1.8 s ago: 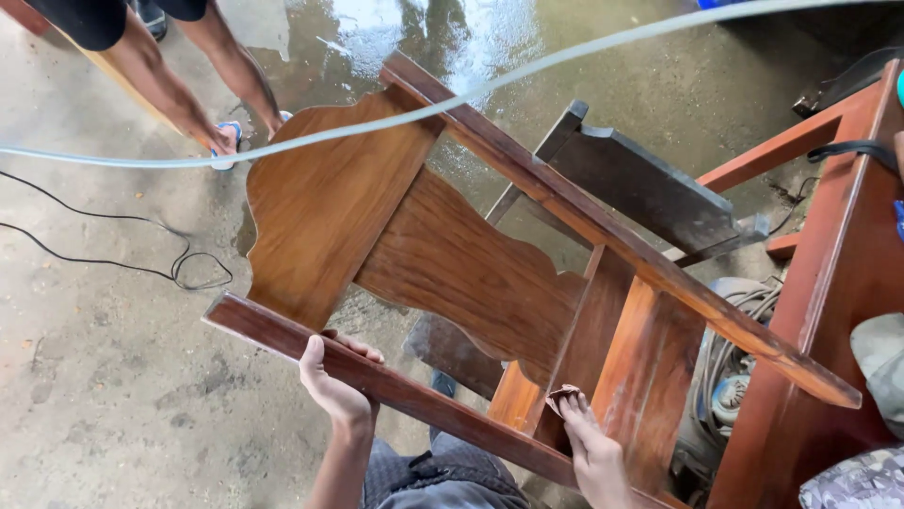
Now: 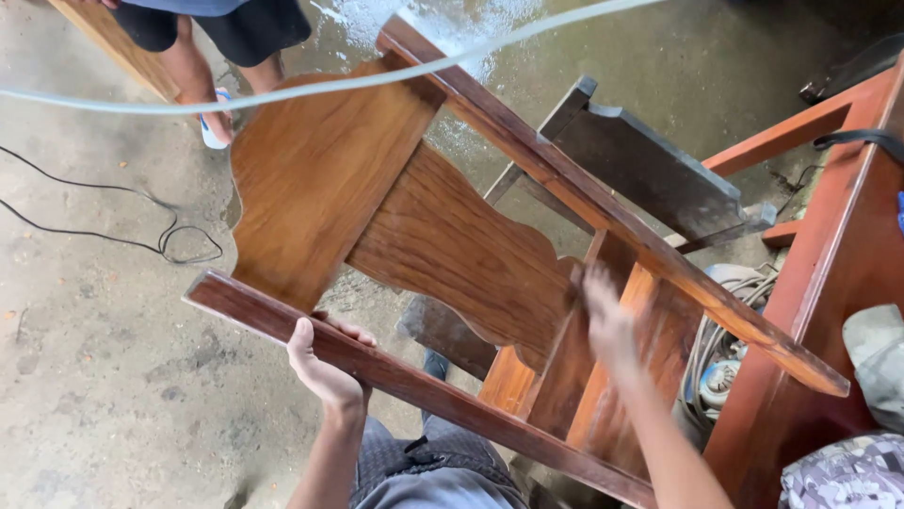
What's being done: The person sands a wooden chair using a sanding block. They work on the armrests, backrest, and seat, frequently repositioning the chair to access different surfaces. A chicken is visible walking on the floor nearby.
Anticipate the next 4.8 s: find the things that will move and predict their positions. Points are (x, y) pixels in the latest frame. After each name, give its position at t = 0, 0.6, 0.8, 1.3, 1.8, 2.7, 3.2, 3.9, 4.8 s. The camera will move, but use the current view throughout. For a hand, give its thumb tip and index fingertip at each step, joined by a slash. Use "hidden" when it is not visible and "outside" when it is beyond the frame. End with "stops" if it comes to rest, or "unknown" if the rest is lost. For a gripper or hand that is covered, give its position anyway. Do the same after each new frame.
varnished reddish wooden chair: (508, 294) (516, 296) (517, 296) (518, 291) (521, 295) (493, 287) (467, 270) (462, 275) (462, 283)
folded piece of sandpaper: (581, 276) (602, 264) (588, 281) (612, 242) (620, 246) (566, 275) (536, 262) (525, 295) (393, 216)
left hand: (303, 326)/(324, 320) (297, 323)/(319, 317) (295, 328)/(316, 319) (302, 325)/(328, 319) (302, 331)/(322, 318) (283, 307)/(273, 300) (275, 312)/(272, 300) (284, 317)/(282, 304) (289, 314)/(284, 303)
right hand: (588, 302)/(584, 279) (599, 293)/(589, 277) (594, 315)/(581, 290) (613, 278)/(607, 255) (626, 279)/(618, 259) (568, 294)/(560, 274) (523, 275)/(514, 254) (526, 315)/(513, 297) (409, 264)/(389, 237)

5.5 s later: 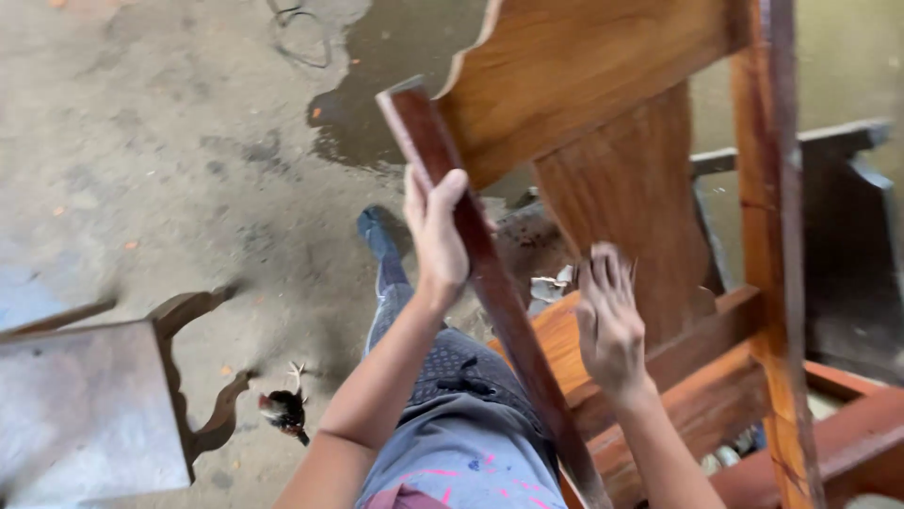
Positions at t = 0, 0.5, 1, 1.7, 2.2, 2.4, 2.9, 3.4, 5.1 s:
varnished reddish wooden chair: (650, 254) (659, 264) (669, 279) (651, 256) (677, 285) (667, 267) (644, 270) (643, 259) (540, 276)
folded piece of sandpaper: (605, 263) (587, 210) (583, 150) (656, 229) (651, 148) (690, 301) (670, 301) (658, 293) hidden
left hand: (459, 176)/(453, 171) (436, 153)/(432, 141) (443, 152)/(463, 158) (448, 160)/(455, 168) (452, 164)/(452, 167) (430, 163)/(458, 175) (428, 155)/(465, 185) (441, 148)/(467, 180) (451, 247)/(472, 204)
right hand: (585, 296)/(583, 260) (568, 254)/(560, 219) (555, 208)/(567, 174) (621, 253)/(643, 226) (619, 191)/(645, 162) (665, 316)/(677, 296) (657, 299)/(700, 302) (662, 311)/(698, 303) unknown

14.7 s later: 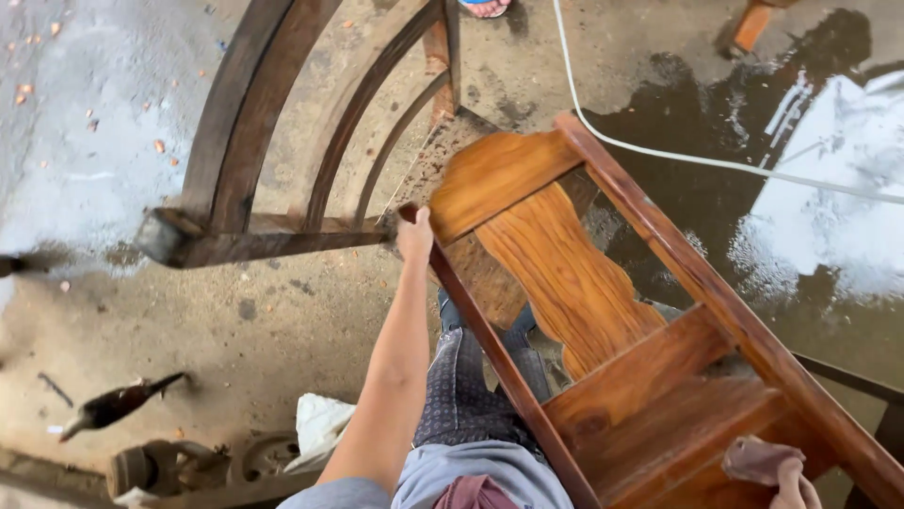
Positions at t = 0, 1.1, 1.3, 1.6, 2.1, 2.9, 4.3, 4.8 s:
varnished reddish wooden chair: (636, 370) (616, 339) (608, 324) (612, 322) (604, 327) (617, 351) (617, 351) (733, 474)
folded piece of sandpaper: (760, 460) (744, 396) (729, 377) (734, 369) (712, 349) (645, 451) (671, 476) (675, 482)
left hand: (431, 210)/(413, 216) (403, 235)/(388, 261) (410, 244)/(396, 269) (416, 249)/(398, 274) (466, 296)/(431, 278) (616, 412)/(613, 406) (670, 474)/(678, 461) (658, 493)/(673, 474)
right hand: (820, 469)/(789, 452) (777, 386)/(773, 389) (763, 363)/(760, 366) (763, 358)/(758, 363) (746, 342)/(744, 349) (678, 471)/(687, 466) (676, 503)/(710, 476) outside

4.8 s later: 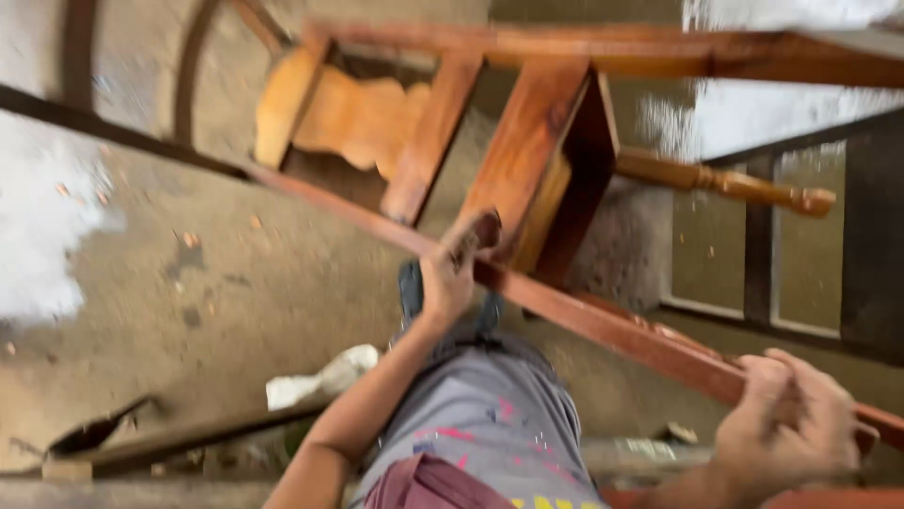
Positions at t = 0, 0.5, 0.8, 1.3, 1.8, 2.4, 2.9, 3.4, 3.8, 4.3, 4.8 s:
varnished reddish wooden chair: (438, 139) (432, 147) (432, 147) (472, 163) (510, 165) (529, 157) (531, 160) (526, 161) (515, 161) (542, 155) (529, 159)
folded piece of sandpaper: (482, 230) (530, 288) (545, 297) (549, 316) (811, 426) (836, 430) (765, 413) (643, 344) (675, 355) (846, 440) (858, 445)
left hand: (472, 246)/(478, 223) (526, 287)/(517, 273) (546, 314)/(514, 259) (523, 337)/(550, 321) (743, 425)/(797, 435) (775, 444)/(804, 449) (711, 425)/(737, 433) (617, 379)/(650, 381) (647, 376)/(691, 386) (785, 434)/(833, 456) (791, 435)/(849, 461)
right hand: (776, 355)/(759, 359) (547, 321)/(577, 275) (569, 301)/(576, 286) (703, 373)/(726, 369) (872, 444)/(841, 395) (866, 432)/(817, 404) (827, 417)/(802, 404) (824, 417)/(797, 405) (824, 421)/(800, 410) (795, 433)/(817, 457) (818, 421)/(801, 419)

